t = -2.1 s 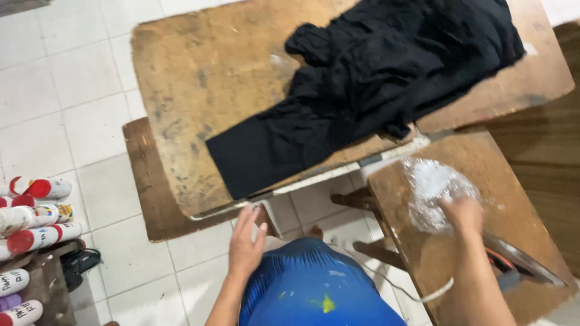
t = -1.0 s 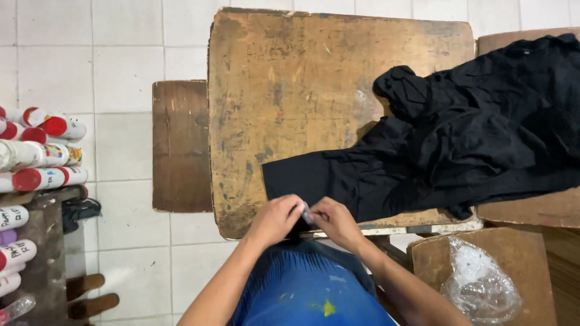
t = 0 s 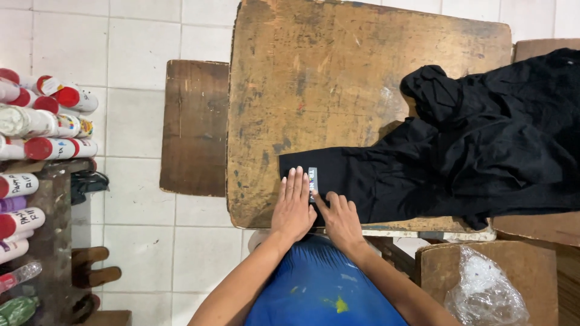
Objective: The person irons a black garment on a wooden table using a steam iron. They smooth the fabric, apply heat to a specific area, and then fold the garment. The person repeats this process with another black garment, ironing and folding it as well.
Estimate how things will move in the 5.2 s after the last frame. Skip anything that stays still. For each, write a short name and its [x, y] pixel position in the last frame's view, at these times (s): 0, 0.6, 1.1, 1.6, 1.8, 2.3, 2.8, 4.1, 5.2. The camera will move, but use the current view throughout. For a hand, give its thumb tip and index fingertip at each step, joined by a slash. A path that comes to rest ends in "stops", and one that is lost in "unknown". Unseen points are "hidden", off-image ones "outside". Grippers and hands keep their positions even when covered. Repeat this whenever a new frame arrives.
small name label with white lettering: [313, 183] [313, 183] [313, 183] [312, 183] [312, 183] [313, 186] [335, 99] [355, 98] [355, 98]
left hand: [311, 208]/[305, 176] [313, 207]/[304, 175] [312, 207]/[305, 174] [312, 207]/[306, 174] [311, 207]/[306, 174] [296, 206]/[292, 181] [290, 192]/[285, 190] [290, 201]/[289, 204] [289, 211]/[289, 211]
right hand: [329, 211]/[316, 195] [334, 211]/[317, 195] [332, 210]/[316, 193] [332, 209]/[317, 193] [332, 209]/[316, 193] [322, 203]/[320, 198] [345, 117]/[346, 127] [367, 206]/[373, 207] [374, 220]/[377, 218]

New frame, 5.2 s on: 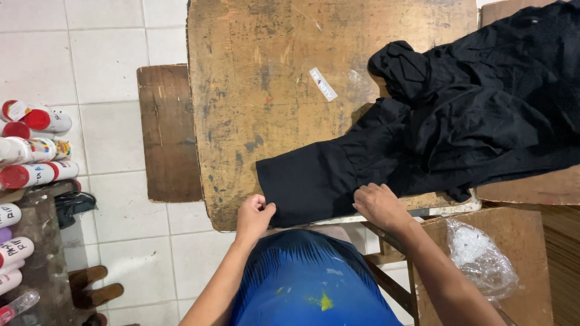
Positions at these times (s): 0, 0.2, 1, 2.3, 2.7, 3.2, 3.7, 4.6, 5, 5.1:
left hand: [269, 207]/[270, 207] [272, 209]/[270, 200] [263, 162]/[257, 159] [274, 209]/[254, 176] [275, 209]/[267, 178] [283, 202]/[277, 174] [281, 203]/[276, 175] [284, 189]/[281, 189] [275, 183]/[276, 177] [279, 186]/[276, 181]
right hand: [356, 205]/[359, 203] [354, 195]/[354, 187] [357, 133]/[365, 127] [286, 203]/[284, 173] [286, 207]/[287, 175] [286, 206]/[289, 174] [286, 204]/[287, 173] [278, 198]/[287, 191] [294, 188]/[300, 190] [294, 188]/[300, 189]

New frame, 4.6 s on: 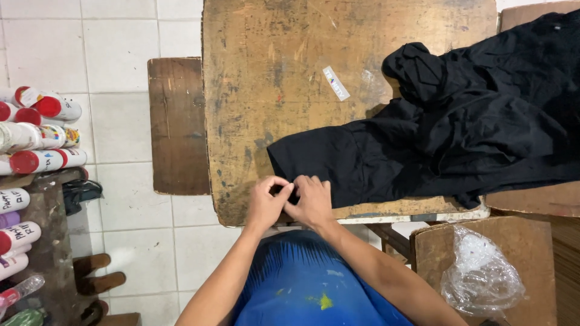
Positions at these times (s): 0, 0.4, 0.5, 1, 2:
left hand: [293, 188]/[290, 187] [284, 181]/[285, 176] [287, 185]/[284, 179] [281, 192]/[277, 189] [271, 198]/[272, 182]
right hand: [286, 196]/[295, 190] [303, 187]/[309, 189] [303, 187]/[309, 189] [309, 189]/[312, 171] [294, 199]/[290, 173]

